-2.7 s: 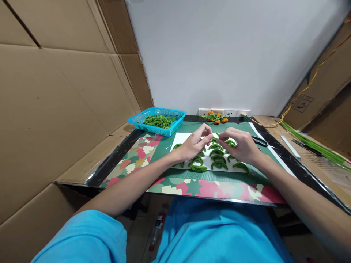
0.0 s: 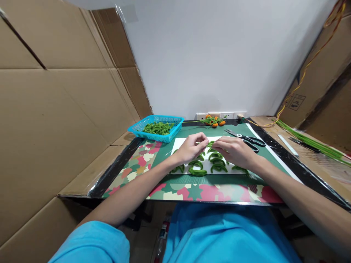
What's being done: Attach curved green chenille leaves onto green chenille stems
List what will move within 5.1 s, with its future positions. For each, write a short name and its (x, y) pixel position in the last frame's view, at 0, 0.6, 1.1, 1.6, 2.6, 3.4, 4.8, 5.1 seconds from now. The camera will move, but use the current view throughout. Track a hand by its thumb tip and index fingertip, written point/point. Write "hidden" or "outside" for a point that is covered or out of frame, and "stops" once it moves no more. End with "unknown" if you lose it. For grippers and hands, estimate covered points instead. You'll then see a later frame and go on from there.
right hand: (215, 147)/(213, 152) (215, 146)/(212, 147) (214, 144)/(214, 145) (214, 144)/(214, 146) (215, 145)/(213, 147) (216, 144)/(214, 145) stops

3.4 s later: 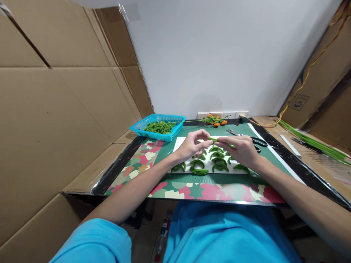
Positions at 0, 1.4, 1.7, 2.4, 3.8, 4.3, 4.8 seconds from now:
left hand: (214, 142)/(209, 141) (214, 141)/(212, 145) (213, 139)/(211, 142) (217, 145)/(216, 147) (215, 144)/(215, 144) (215, 139)/(213, 141) (217, 143)/(216, 144)

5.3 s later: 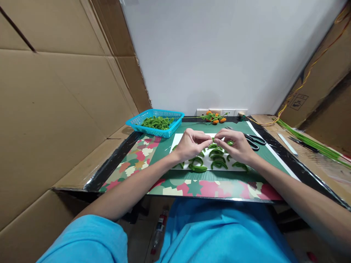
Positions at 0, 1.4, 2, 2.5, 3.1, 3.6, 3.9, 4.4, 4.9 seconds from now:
small green chenille piece: (214, 140) (214, 139) (217, 145) (217, 146) (216, 141) (215, 137) stops
left hand: (214, 142)/(213, 145) (212, 145)/(217, 145) (212, 151)/(214, 155) (221, 148)/(219, 151) (211, 147)/(218, 145) (213, 140)/(213, 140) (214, 139)/(211, 143) (215, 138)/(212, 143) (216, 142)/(214, 145)
right hand: (215, 140)/(214, 145) (216, 143)/(217, 146) (217, 144)/(219, 151) (221, 147)/(220, 150) (215, 139)/(223, 150) (218, 135)/(222, 144) (216, 139)/(217, 144) (216, 139)/(217, 144) (217, 138)/(217, 141)

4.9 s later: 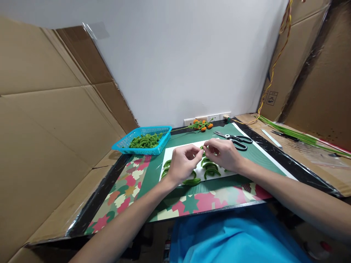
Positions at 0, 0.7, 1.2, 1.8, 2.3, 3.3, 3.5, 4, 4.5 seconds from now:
left hand: (205, 153)/(204, 156) (203, 154)/(201, 161) (200, 154)/(201, 154) (199, 151)/(201, 148) (197, 151)/(201, 148) (200, 152)/(201, 149) (199, 149)/(199, 148) (200, 151)/(199, 150) (199, 152)/(199, 146)
right hand: (206, 148)/(206, 151) (206, 150)/(210, 158) (205, 150)/(203, 151) (206, 151)/(204, 153) (202, 155)/(202, 156) (206, 150)/(204, 150) (206, 151)/(203, 149) (206, 150)/(204, 150) (207, 150)/(206, 152)

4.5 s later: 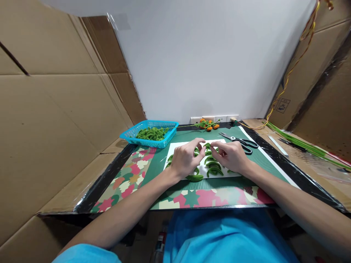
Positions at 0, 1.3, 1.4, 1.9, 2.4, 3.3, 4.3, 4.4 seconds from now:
small green chenille piece: (208, 146) (208, 145) (208, 147) (187, 133) (184, 145) (178, 147) (177, 152) (177, 152)
left hand: (204, 149)/(205, 143) (212, 147)/(207, 145) (213, 149)/(208, 146) (187, 134)/(185, 135) (183, 145)/(184, 145) (179, 146)/(177, 150) (178, 132)/(177, 137) (177, 132)/(177, 137)
right hand: (213, 148)/(211, 149) (213, 147)/(207, 146) (213, 148)/(208, 148) (222, 139)/(218, 140) (219, 142)/(215, 145) (221, 143)/(216, 143) (287, 129)/(289, 132) unknown

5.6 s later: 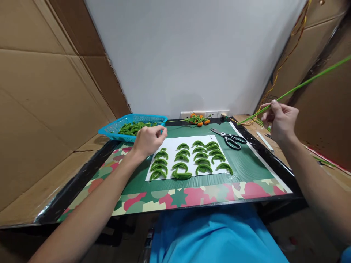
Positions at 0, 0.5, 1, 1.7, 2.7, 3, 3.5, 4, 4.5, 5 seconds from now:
long green chenille stem: (280, 99) (251, 116) (241, 115) (251, 113) (215, 131) (215, 133) (215, 133) (214, 133) (201, 141) (197, 141)
left hand: (166, 130)/(165, 136) (149, 117)/(153, 123) (142, 117)/(146, 122) (148, 120)/(151, 124) (182, 135)/(179, 140) (184, 140)/(184, 147) (185, 145)/(188, 145) (186, 147)/(194, 145) (186, 141)/(185, 125) (187, 139)/(184, 136)
right hand: (270, 101)/(263, 108) (246, 115)/(250, 121) (244, 122)/(237, 120) (246, 116)/(246, 113) (215, 131)/(212, 132) (214, 135)/(211, 135) (215, 134)/(208, 134) (215, 133)/(208, 118) (212, 143)/(198, 135) (212, 145)/(197, 135)

